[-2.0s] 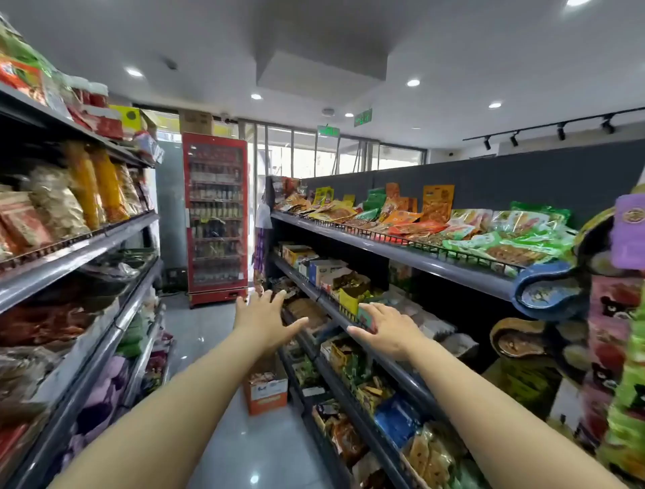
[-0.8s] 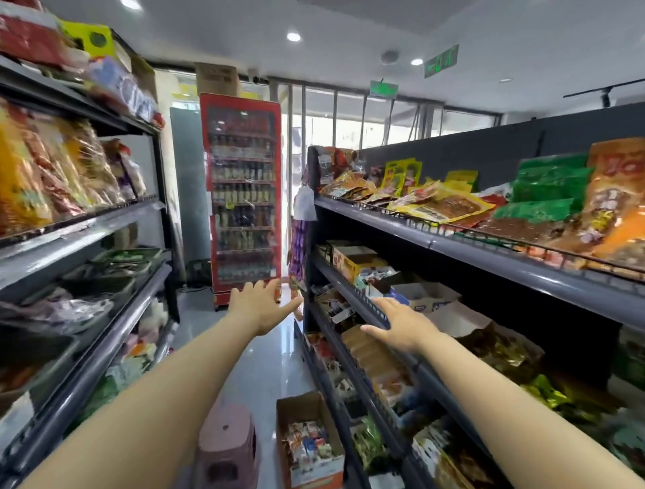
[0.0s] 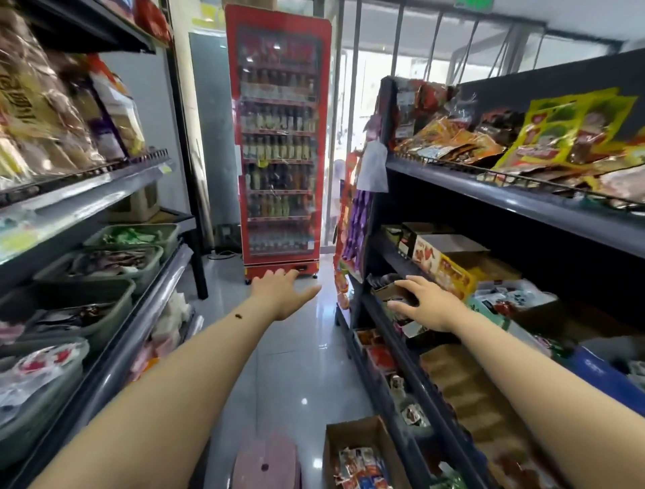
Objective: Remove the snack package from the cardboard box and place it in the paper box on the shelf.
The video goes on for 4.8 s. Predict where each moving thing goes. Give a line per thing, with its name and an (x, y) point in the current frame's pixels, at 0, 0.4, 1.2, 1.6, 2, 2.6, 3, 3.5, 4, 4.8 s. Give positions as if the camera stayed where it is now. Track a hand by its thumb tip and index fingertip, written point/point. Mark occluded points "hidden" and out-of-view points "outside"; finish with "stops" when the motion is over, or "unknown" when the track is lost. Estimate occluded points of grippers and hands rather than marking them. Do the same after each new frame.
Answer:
blue and white snack packet: hidden hidden hidden (369, 479) (369, 479) (369, 479) (369, 479) (369, 479) outside outside
left hand: (320, 285)/(295, 271) (300, 251)/(285, 246) (363, 266)/(360, 261) (395, 312)/(400, 307) (399, 335)/(410, 333) (384, 421)/(395, 418) (370, 442)/(378, 437) (370, 458)/(376, 456) (377, 476)/(367, 480) (371, 481)/(370, 480)
right hand: (386, 301)/(393, 277) (335, 265)/(344, 249) (375, 285)/(392, 278) (405, 326)/(425, 320) (405, 362)/(427, 366) (385, 445)/(400, 458) (368, 472)/outside (369, 479)/outside outside outside

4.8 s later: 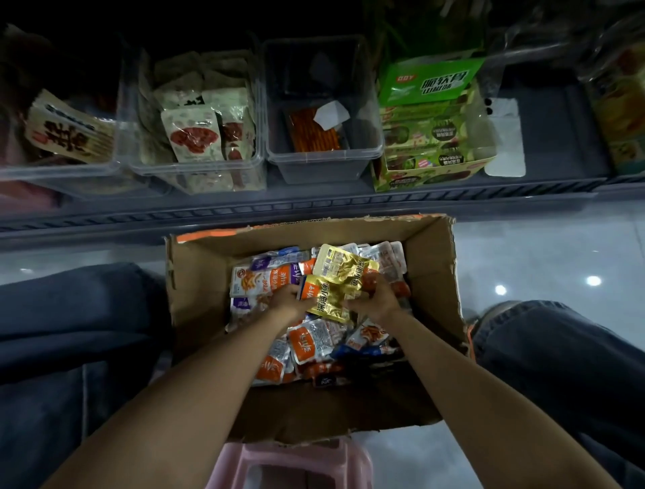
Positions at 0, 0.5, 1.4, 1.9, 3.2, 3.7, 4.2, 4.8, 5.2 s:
bunch of gold snack packets: (338, 279) (326, 275) (375, 250) (363, 201) (331, 214) (404, 80) hidden hidden hidden
blue and white snack packet: (330, 303) (323, 305) (285, 283) (242, 275) (226, 289) (198, 98) hidden hidden hidden
left hand: (317, 294)/(307, 292) (312, 274)/(302, 269) (335, 269)/(317, 244) (272, 235)/(280, 211) (312, 242)/(322, 221) (346, 181)/(325, 51) unknown
right hand: (347, 301)/(361, 279) (328, 291)/(344, 273) (358, 224)/(358, 218) (366, 195)/(351, 170) (250, 119)/(349, 91) unknown

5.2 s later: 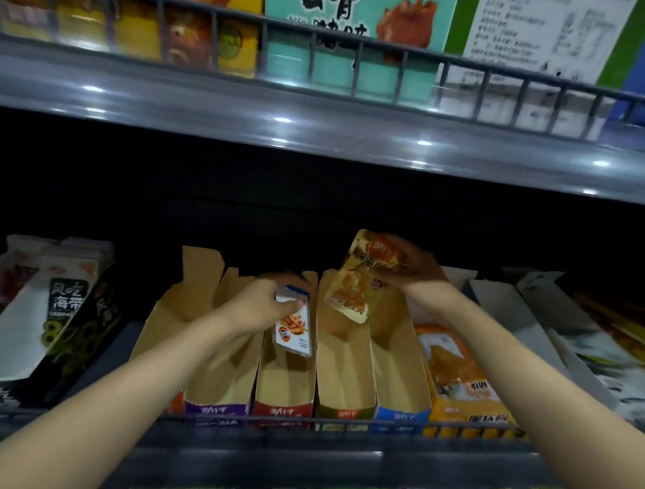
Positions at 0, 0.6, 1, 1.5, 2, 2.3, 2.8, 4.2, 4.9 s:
bunch of gold snack packets: (363, 275) (338, 312) (338, 313) (337, 310) (337, 302) stops
blue and white snack packet: (293, 322) (300, 356) (300, 356) (300, 353) (331, 323) (380, 295) (415, 294) (378, 309) (386, 375)
left hand: (305, 298)/(313, 279) (323, 336)/(319, 318) (321, 336)/(319, 317) (327, 332)/(317, 312) (343, 329)/(324, 285) (376, 323)/(379, 322) (390, 322)/(396, 312) (381, 347)/(371, 297) (376, 374)/(362, 320)
right hand: (367, 267)/(376, 231) (338, 294)/(332, 284) (337, 285)/(334, 279) (334, 284)/(339, 270) (343, 285)/(340, 266) (401, 274)/(404, 250) (433, 279)/(435, 258) (382, 286)/(388, 274) (382, 341)/(375, 322)

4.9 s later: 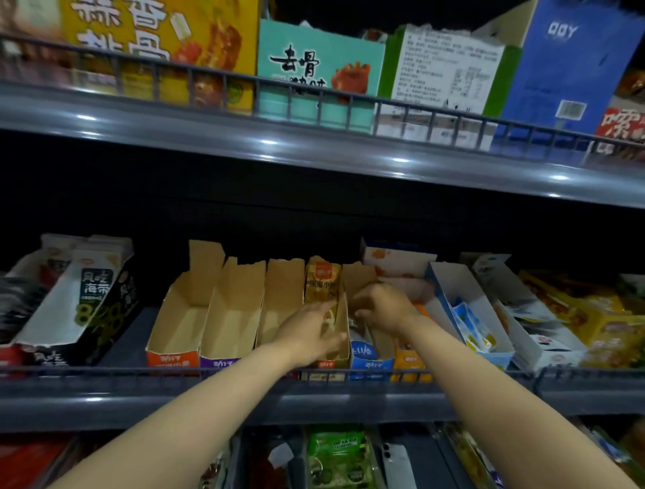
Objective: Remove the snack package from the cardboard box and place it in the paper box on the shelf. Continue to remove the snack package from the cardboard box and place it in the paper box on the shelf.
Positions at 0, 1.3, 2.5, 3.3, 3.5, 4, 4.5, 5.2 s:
blue and white snack packet: (362, 341) (365, 305) (356, 291) (356, 285) stops
left hand: (350, 332)/(339, 293) (368, 339)/(355, 291) (365, 315)/(345, 277) outside/(269, 475) outside outside outside outside
right hand: (357, 312)/(352, 298) (364, 282)/(362, 280) (364, 277)/(359, 258) outside/(333, 483) outside outside outside outside

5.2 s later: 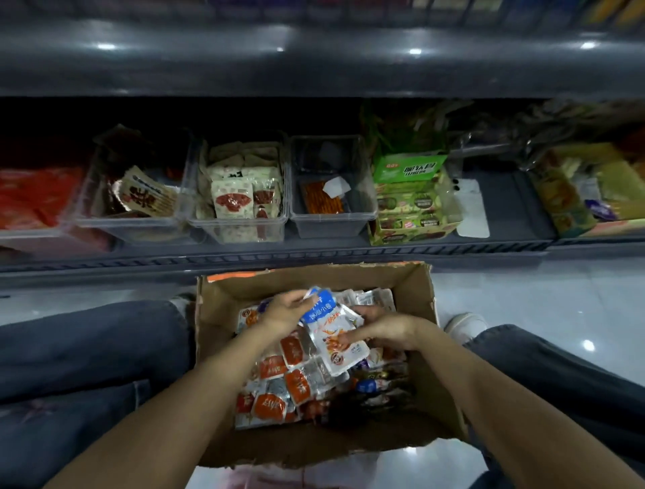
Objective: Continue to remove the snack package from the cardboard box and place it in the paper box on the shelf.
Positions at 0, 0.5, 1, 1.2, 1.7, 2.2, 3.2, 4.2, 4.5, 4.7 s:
bunch of blue and white snack packets: (336, 331) (373, 250) (483, 86) outside outside outside outside outside stops
left hand: (315, 297)/(314, 292) (357, 222)/(347, 212) (419, 137)/(450, 113) outside outside outside outside outside outside (433, 111)/(388, 29)
right hand: (337, 342)/(331, 321) (364, 236)/(367, 209) outside unknown

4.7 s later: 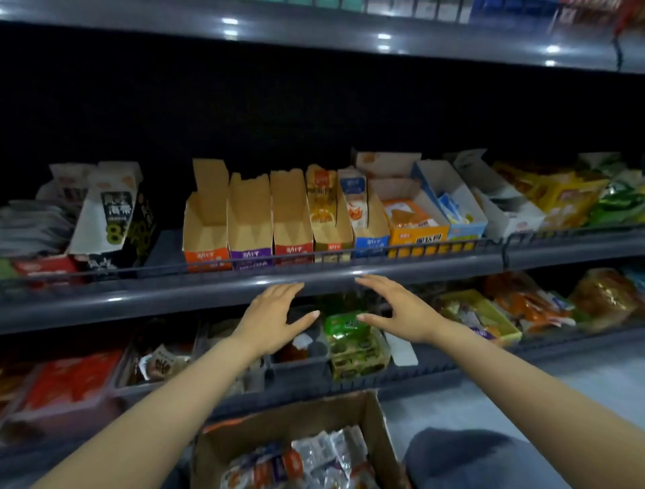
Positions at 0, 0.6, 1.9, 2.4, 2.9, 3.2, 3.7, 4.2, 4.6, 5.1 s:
orange and silver snack packet: (308, 455) (308, 455) (308, 455) (314, 450) (316, 457) (335, 437) (300, 406) (305, 358) (267, 341) (234, 318)
purple and white snack packet: hidden hidden (269, 447) (269, 447) (269, 447) (277, 428) (293, 387) (263, 355) (258, 336) (220, 311)
left hand: (320, 310)/(305, 279) (285, 441)/(274, 415) (301, 474)/(289, 462) (302, 472)/(291, 461) (304, 463)/(294, 456) (303, 445)/(292, 442) (299, 400)/(294, 394) (262, 347)/(272, 346) (262, 313)/(281, 316) (250, 315)/(252, 301)
right hand: (356, 314)/(354, 275) (340, 440)/(348, 410) (314, 458)/(339, 439) (319, 457)/(335, 443) (325, 467)/(327, 455) (346, 447)/(348, 434) (306, 425)/(309, 405) (307, 351)/(313, 339) (274, 320)/(262, 315) (246, 300)/(261, 261)

